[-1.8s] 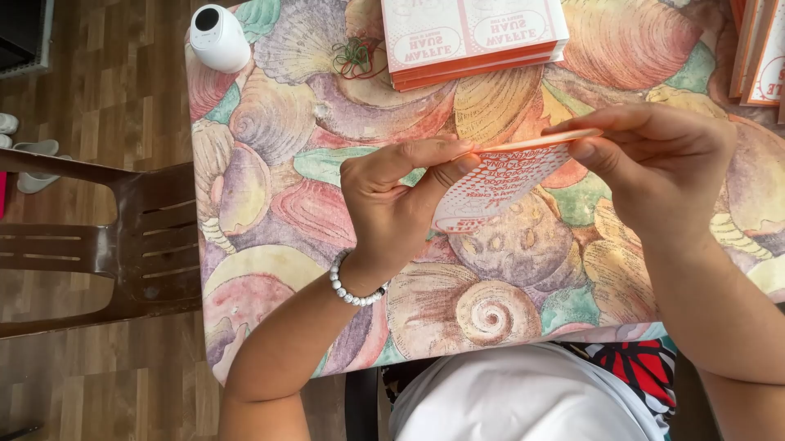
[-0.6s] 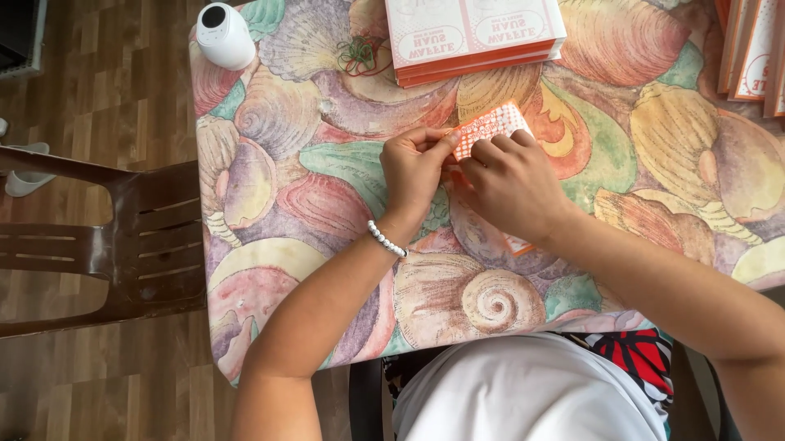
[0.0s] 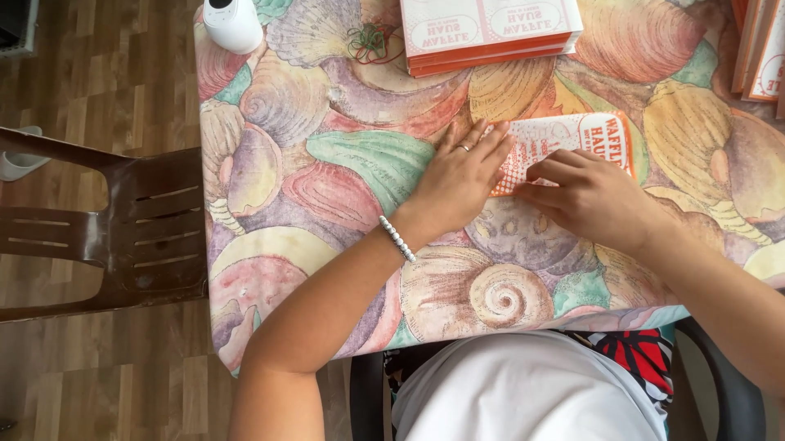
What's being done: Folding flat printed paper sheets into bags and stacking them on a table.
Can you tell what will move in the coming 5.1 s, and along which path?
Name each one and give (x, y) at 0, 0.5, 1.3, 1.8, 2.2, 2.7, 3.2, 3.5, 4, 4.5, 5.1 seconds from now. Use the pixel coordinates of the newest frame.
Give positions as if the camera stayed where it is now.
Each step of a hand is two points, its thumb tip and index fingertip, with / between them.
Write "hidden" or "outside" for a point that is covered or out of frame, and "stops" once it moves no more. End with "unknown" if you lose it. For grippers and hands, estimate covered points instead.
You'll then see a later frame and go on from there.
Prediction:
folded orange and white paper bag: (554, 152) (556, 154) (560, 153) (561, 154) (560, 154) (542, 157) (557, 153) (553, 153) (557, 156) outside outside
left hand: (508, 169)/(514, 138) (508, 182)/(510, 136) (510, 189)/(514, 135) (511, 190)/(515, 137) (510, 189)/(514, 138) (508, 188)/(515, 134) (508, 191)/(514, 139) (510, 190)/(515, 137) (510, 191)/(525, 141) (521, 168)/(512, 98) (445, 89)/(428, 36)
right hand: (527, 202)/(517, 193) (554, 198)/(540, 189) (608, 192)/(586, 191) (616, 191)/(592, 186) (612, 191)/(592, 187) (528, 135)/(517, 130) (646, 125)/(649, 149) (578, 201)/(568, 198) (541, 114)/(536, 111) outside (775, 34)/outside

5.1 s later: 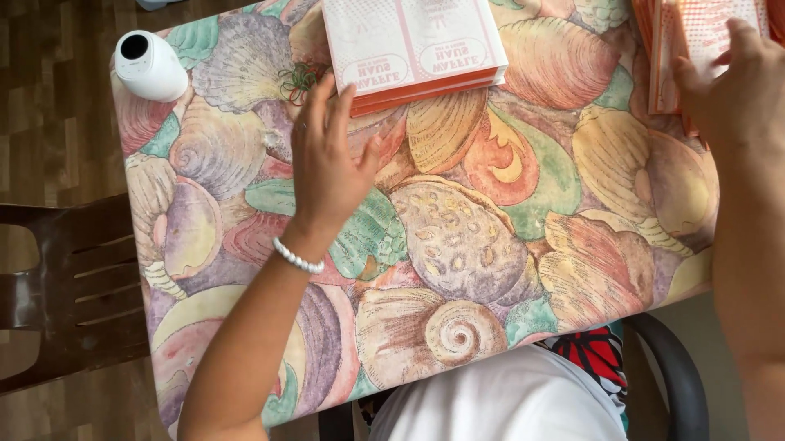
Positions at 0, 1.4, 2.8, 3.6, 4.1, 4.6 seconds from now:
left hand: (378, 132)/(353, 84) (350, 72)/(341, 70) (362, 80)/(346, 55) (367, 88)/(338, 65) (368, 82)/(361, 75) (366, 79)/(335, 77)
right hand: (677, 58)/(735, 18) (387, 82)/(393, 74) (387, 77)/(396, 70) (397, 58)/(409, 70) (395, 68)/(409, 74) (395, 66)/(392, 65)

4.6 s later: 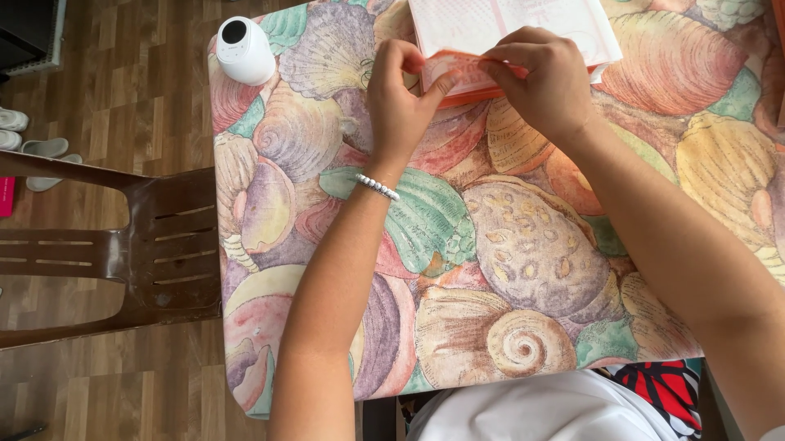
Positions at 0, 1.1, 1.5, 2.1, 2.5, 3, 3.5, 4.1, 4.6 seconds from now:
flat printed paper sheet: (510, 20) (471, 41) (493, 17) (606, 59) (602, 81) (600, 92) (594, 91) (596, 98) (580, 117)
left hand: (458, 71)/(426, 68) (392, 39)/(386, 76) (398, 58)/(404, 60) (476, 80)/(481, 83) (492, 99)/(479, 125) (491, 103)/(486, 114) (486, 103)/(487, 95) (484, 106)/(487, 114) (485, 121)/(488, 120)
right hand: (486, 60)/(484, 59) outside outside (657, 75)/(677, 44) (648, 101)/(663, 73) (651, 98)/(665, 75) (643, 101)/(660, 81) (774, 57)/outside (567, 49)/(595, 70)

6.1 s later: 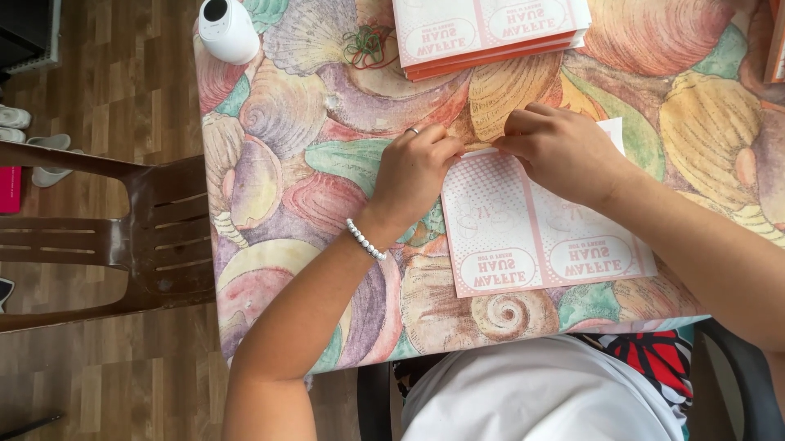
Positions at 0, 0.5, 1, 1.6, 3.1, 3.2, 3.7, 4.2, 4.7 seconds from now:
left hand: (458, 155)/(457, 156) (448, 155)/(458, 150) (460, 163)/(458, 168) (466, 161)/(450, 171) (466, 190)/(486, 156) (466, 191)/(485, 155) (487, 181)/(504, 155) (489, 173)/(520, 149) (499, 179)/(509, 166)
right hand: (507, 149)/(506, 149) (510, 156)/(510, 155) (511, 161)/(517, 168) (512, 166)/(494, 165) (557, 158)/(528, 155) (558, 157)/(516, 147) (573, 154)/(537, 146) (575, 149)/(531, 152) (596, 149)/(552, 146)

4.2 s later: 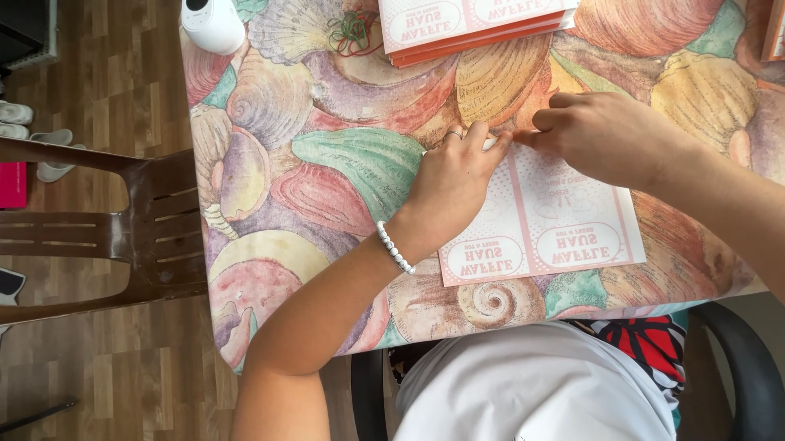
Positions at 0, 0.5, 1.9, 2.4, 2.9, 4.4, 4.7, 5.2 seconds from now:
flat printed paper sheet: (530, 206) (528, 205) (527, 208) (529, 207) (526, 200) (538, 180) (510, 203) (515, 203)
left hand: (475, 160)/(506, 135) (485, 165)/(495, 152) (442, 169)/(470, 143) (465, 160)/(466, 151) (528, 165)/(519, 145) (441, 179)/(451, 155) (438, 175)/(417, 153) (442, 188)/(422, 149)
right hand: (563, 133)/(518, 137) (584, 133)/(540, 130) (563, 135)/(557, 143) (607, 126)/(583, 132) (665, 84)/(641, 78) (446, 69)/(459, 70) (430, 127)/(427, 118) (432, 131)/(427, 124)

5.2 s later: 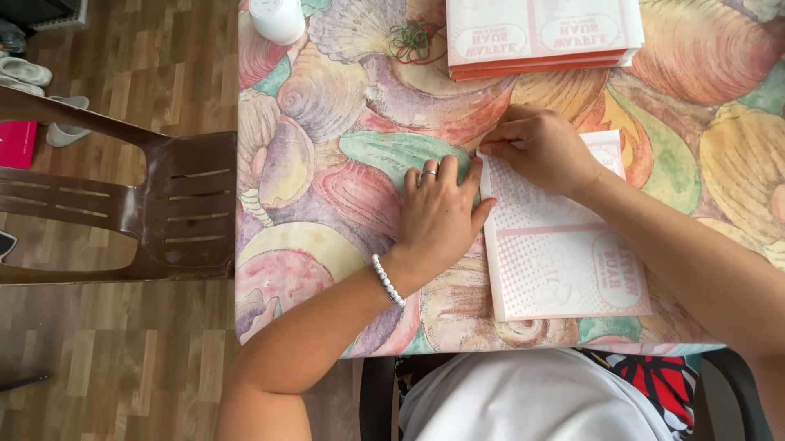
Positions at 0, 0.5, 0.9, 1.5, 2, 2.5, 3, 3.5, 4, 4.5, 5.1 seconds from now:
left hand: (491, 204)/(476, 164) (491, 204)/(476, 159) (492, 205)/(478, 162) (491, 204)/(476, 159) (488, 205)/(476, 159) (494, 201)/(506, 149) (492, 202)/(501, 156) (494, 199)/(518, 151) (497, 197)/(523, 151) (498, 186)/(529, 152) (497, 186)/(523, 157)
right hand: (486, 148)/(482, 140) (485, 156)/(483, 147) (508, 169)/(505, 168) (518, 165)/(525, 178) (516, 162)/(511, 173) (548, 164)/(521, 164) (614, 149)/(599, 161) (616, 165)/(568, 152) (609, 163)/(565, 154) (611, 163)/(556, 151) (615, 145)/(593, 138)

